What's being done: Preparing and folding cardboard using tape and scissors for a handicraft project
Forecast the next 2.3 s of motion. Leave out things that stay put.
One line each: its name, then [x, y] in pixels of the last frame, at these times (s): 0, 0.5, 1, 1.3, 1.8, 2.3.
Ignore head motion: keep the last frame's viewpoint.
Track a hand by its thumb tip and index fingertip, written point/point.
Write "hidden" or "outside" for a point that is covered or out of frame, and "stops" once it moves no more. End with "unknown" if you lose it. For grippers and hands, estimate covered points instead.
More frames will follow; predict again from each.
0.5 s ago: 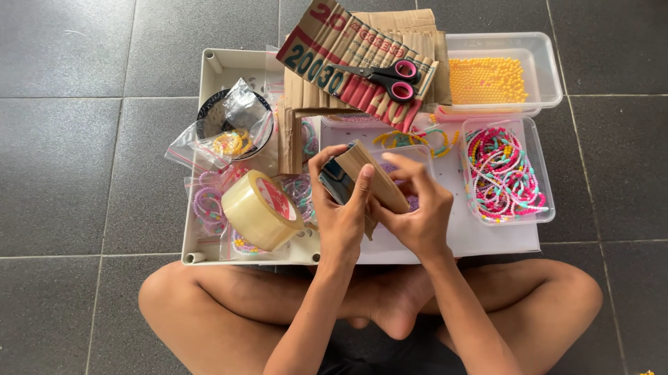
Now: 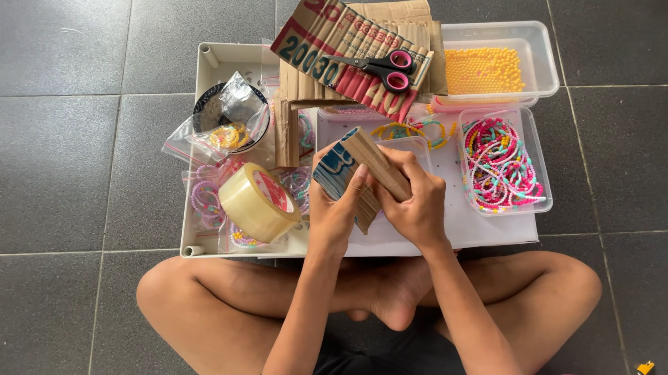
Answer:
left hand: [364, 166]/[343, 142] [369, 164]/[341, 155] [367, 162]/[339, 158] [372, 161]/[342, 166] stops
right hand: [372, 176]/[379, 151] [371, 177]/[384, 149] [373, 172]/[383, 152] [377, 172]/[385, 150] [378, 167]/[386, 138] [373, 168]/[382, 139]

